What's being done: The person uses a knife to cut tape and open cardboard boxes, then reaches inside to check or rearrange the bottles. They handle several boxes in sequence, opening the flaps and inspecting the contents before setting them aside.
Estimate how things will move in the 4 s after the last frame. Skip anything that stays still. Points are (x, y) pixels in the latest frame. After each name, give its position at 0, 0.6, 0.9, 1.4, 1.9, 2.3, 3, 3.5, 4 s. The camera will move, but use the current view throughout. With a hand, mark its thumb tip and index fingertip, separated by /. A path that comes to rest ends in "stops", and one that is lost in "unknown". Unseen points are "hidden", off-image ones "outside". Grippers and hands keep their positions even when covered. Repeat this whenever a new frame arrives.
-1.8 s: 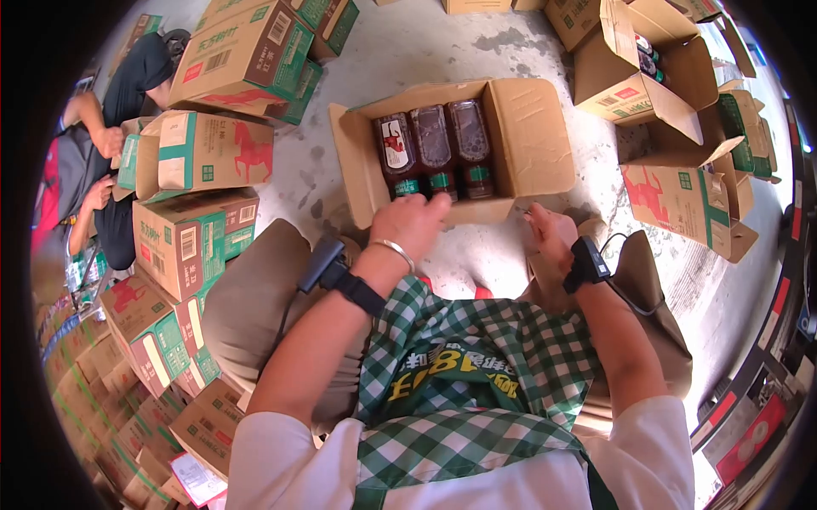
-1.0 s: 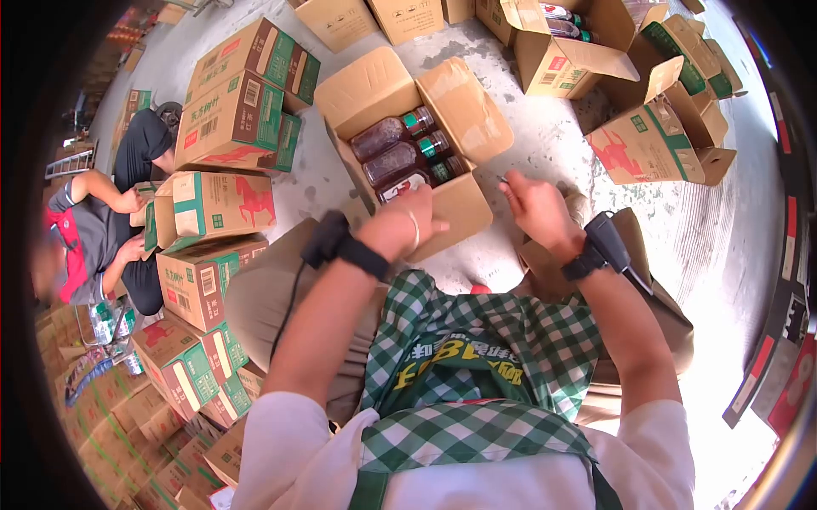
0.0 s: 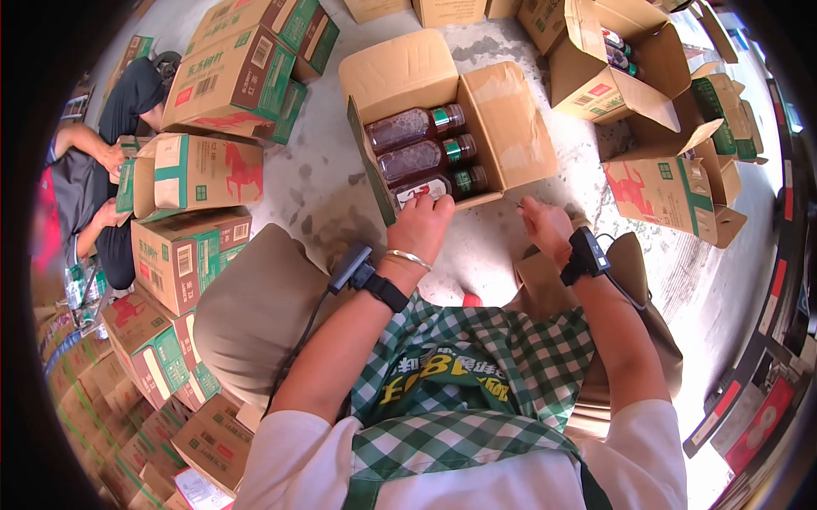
small knife: (512, 200) (577, 176) (504, 217) (492, 194) (493, 196) (496, 213) (698, 193) (554, 127) (476, 68)
cardboard box of tea bottles: (431, 147) (431, 130) (435, 135) (441, 137) (444, 137) (444, 142) (460, 96) (494, 20) (494, 20)
left hand: (437, 215)/(442, 207) (515, 106)/(514, 93) (436, 216)/(432, 195) (446, 202)/(429, 198) (446, 206)/(432, 203) (444, 211)/(433, 205) (405, 122)/(436, 108) (394, 49)/(398, 54) (213, 438)/(213, 438)
right hand: (521, 210)/(530, 211) (580, 205)/(575, 213) (507, 230)/(517, 232) (505, 229)/(509, 230) (500, 228)/(507, 229) (496, 232)/(504, 234) (697, 214)/(681, 228) (572, 136)/(573, 150) (495, 91)/(485, 83)

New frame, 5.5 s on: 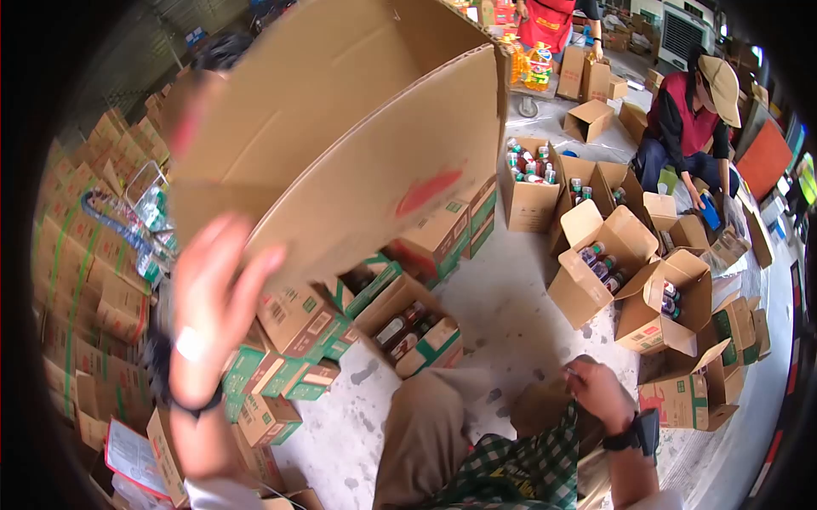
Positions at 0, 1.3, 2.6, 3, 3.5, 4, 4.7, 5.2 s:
small knife: (566, 377) hidden (542, 302) (547, 309) hidden hidden hidden hidden
empty brown carton with red logo: (345, 140) (392, 149) (384, 157) stops
empty brown carton: hidden hidden outside (321, 447) (328, 429) stops
empty brown carton: hidden hidden outside outside outside outside (288, 466) (288, 466)
left hand: (274, 255)/(251, 236) (402, 157)/(396, 163) outside (335, 450)/(330, 449) outside (276, 497)/(275, 501) outside outside
right hand: (569, 378)/(570, 375) (588, 318)/(581, 315) (541, 313)/(544, 317) (553, 322)/(552, 329) (537, 312)/(542, 318) (541, 315)/(544, 320) (561, 298)/(559, 296) (508, 273)/(499, 269)

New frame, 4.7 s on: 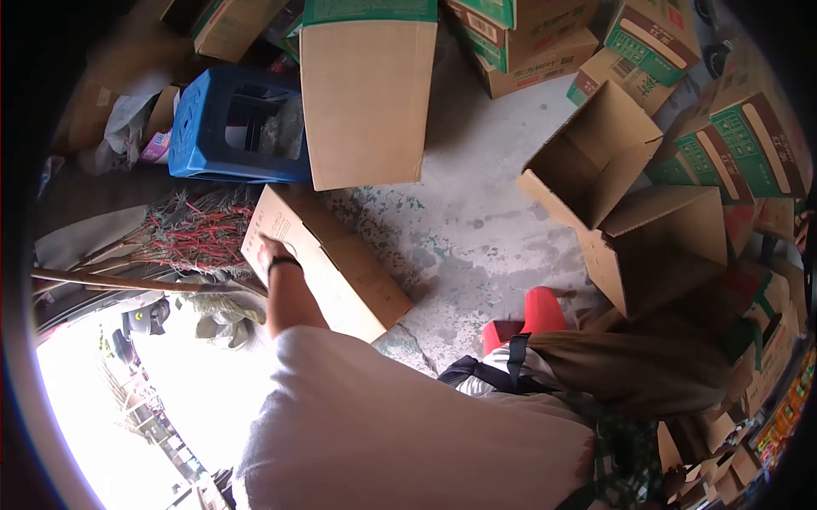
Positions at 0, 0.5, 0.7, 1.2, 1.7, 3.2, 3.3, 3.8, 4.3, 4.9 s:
small knife: hidden hidden hidden (687, 488) hidden (615, 476) (617, 474) (624, 466) (611, 453) (594, 503)
cardboard box of tea bottles: (720, 356) (720, 356) (720, 356) (720, 356) (713, 355) (657, 419) (657, 422) (653, 423) (654, 423) (660, 449)
empty brown carton with red logo: (357, 287) (359, 304) (380, 337) (513, 289) hidden hidden hidden hidden hidden hidden
left hand: (264, 234)/(270, 238) (347, 277)/(323, 253) (377, 325)/(367, 304) (624, 269)/(607, 248) (689, 424)/(692, 409) (638, 441)/(644, 440) (639, 441)/(643, 442) (637, 444)/(640, 444) (638, 445)/(641, 446) (625, 502)/(623, 505)
right hand: (677, 470)/(677, 465) (709, 432)/(713, 425) (697, 432)/(705, 427) (685, 486)/(681, 481) (719, 442)/(712, 441) (614, 478)/(613, 479) (616, 475)/(615, 476) (615, 469)/(610, 469) (605, 454)/(600, 455) (595, 497)/(595, 493)

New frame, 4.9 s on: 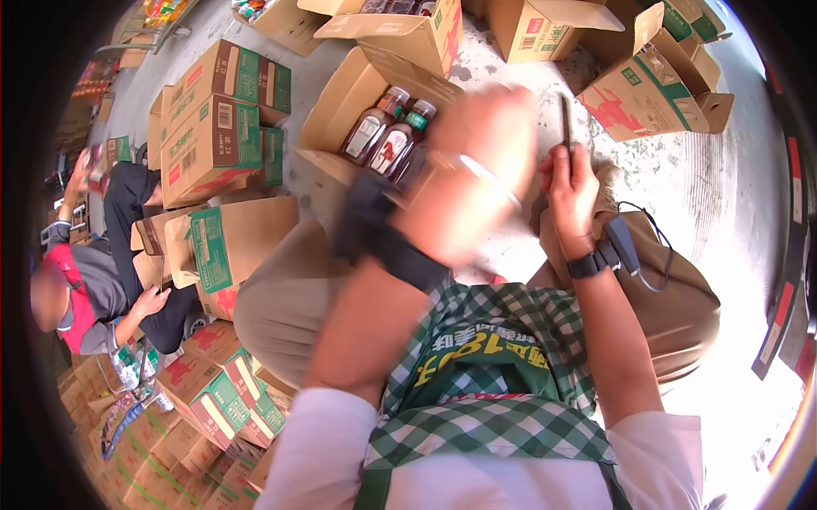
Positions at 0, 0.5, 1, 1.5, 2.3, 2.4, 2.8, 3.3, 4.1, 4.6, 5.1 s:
small knife: (567, 127) (458, 205) (484, 179) (481, 178) (476, 175) (467, 194) hidden hidden (541, 65) (565, 130) (581, 194)
cardboard box of tea bottles: (389, 130) (410, 142) (396, 156) (397, 160) (403, 132) (404, 141) (407, 138) (406, 142) (425, 134) (525, 151) (500, 146)
left hand: (493, 119)/(503, 107) (407, 206)/(396, 205) (429, 213)/(416, 213) (419, 213)/(417, 215) (404, 183)/(396, 167) (414, 220)/(398, 201) (400, 205)/(400, 205) (402, 211)/(404, 206) (347, 178)/(357, 169) (573, 211)/(563, 175) (506, 213)/(496, 211)
right hand: (554, 153)/(550, 158) (473, 228)/(480, 230) (496, 197)/(497, 196) (485, 191)/(489, 190) (491, 196)/(496, 195) (480, 211)/(489, 210) (482, 213)/(484, 211) (499, 222)/(500, 219) (530, 98)/(529, 91) (637, 81)/(636, 97) (594, 213)/(604, 216)

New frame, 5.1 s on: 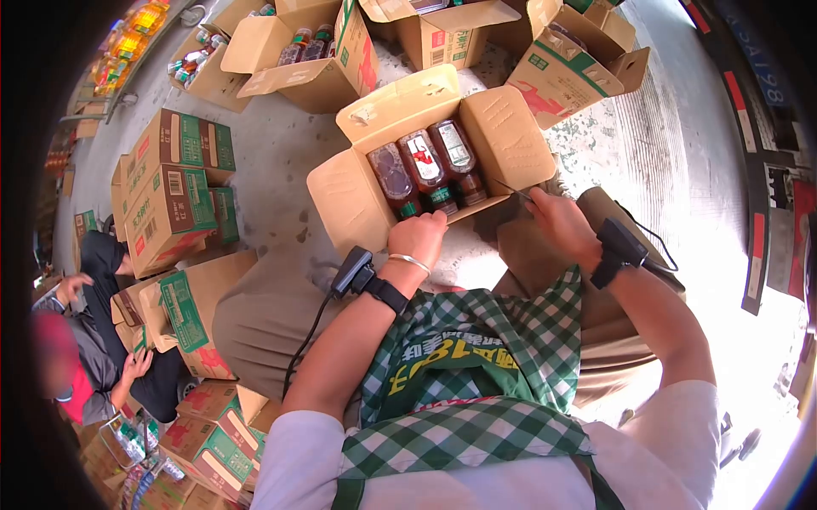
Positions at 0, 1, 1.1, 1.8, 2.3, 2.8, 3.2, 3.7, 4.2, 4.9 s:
small knife: (513, 190) (514, 207) (517, 202) (551, 117) (581, 27) (419, 168) (441, 229) (395, 213) (433, 189) (486, 156)
cardboard box of tea bottles: (428, 163) (426, 169) (426, 170) (496, 79) (479, 74) stops
cardboard box of tea bottles: (200, 310) (200, 310) (200, 310) (200, 310) (190, 312) (228, 275) (326, 173) (329, 167) (337, 159) (326, 175)
left hand: (445, 226)/(435, 226) (442, 237)/(439, 236) (441, 240)/(437, 234) (455, 126)/(453, 116) (174, 272)/(173, 276) (270, 257)/(262, 264) (319, 254)/(313, 248) (356, 230)/(335, 208) (342, 220)/(337, 217) (418, 140)/(410, 132)
right hand: (530, 205)/(541, 206) (527, 216)/(526, 212) (535, 217)/(533, 214) (570, 56)/(571, 49) (587, 53)/(575, 54) (434, 191)/(428, 198) (455, 252)/(452, 243) (405, 227)/(413, 228) (410, 226)/(414, 225) (479, 168)/(479, 178)

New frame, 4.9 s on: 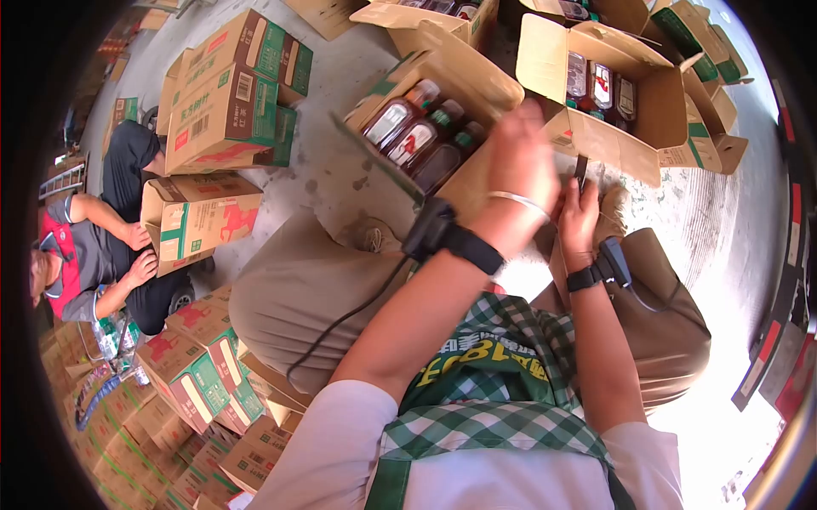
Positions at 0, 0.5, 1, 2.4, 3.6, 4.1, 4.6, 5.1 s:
small knife: (581, 172) (467, 213) (484, 194) (502, 163) (507, 179) (571, 137) (498, 198) (492, 192)
cardboard box of tea bottles: (428, 130) (424, 143) (418, 145) (423, 131) (423, 143) (428, 131) (436, 134) (439, 136)
left hand: (538, 134)/(533, 123) (400, 202)/(391, 186) (438, 204)/(430, 202) (446, 190)/(428, 178) (438, 211)/(438, 209) (539, 175)/(525, 128) (416, 202)/(408, 192) (414, 195)/(413, 196)
right hand: (572, 181)/(566, 190) (481, 234)/(488, 235) (501, 214)/(503, 214) (524, 187)/(529, 188) (522, 189)/(519, 185) (567, 167)/(566, 172) (512, 228)/(521, 231) (505, 228)/(510, 229)

